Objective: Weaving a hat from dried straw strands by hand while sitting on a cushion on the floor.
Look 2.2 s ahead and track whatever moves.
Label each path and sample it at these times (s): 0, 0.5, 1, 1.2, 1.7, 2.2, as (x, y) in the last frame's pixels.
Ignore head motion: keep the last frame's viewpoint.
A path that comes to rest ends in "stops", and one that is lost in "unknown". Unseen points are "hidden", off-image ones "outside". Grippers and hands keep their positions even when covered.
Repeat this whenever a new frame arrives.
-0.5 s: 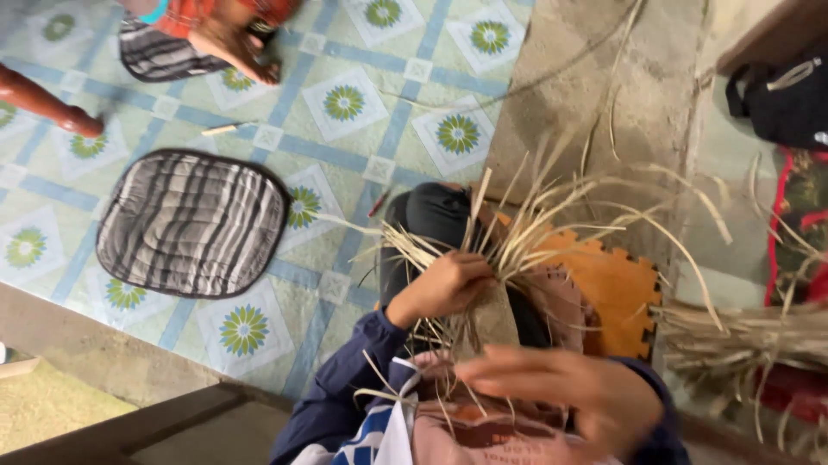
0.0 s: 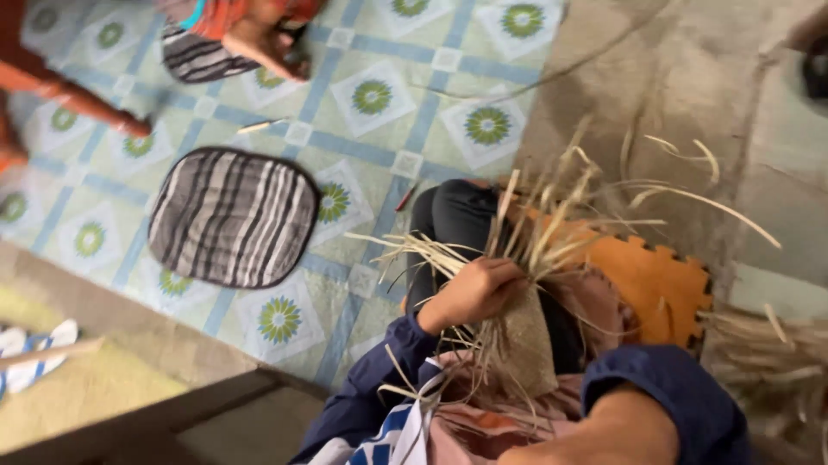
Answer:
partly woven straw hat: (521, 316) (509, 328) (513, 328) stops

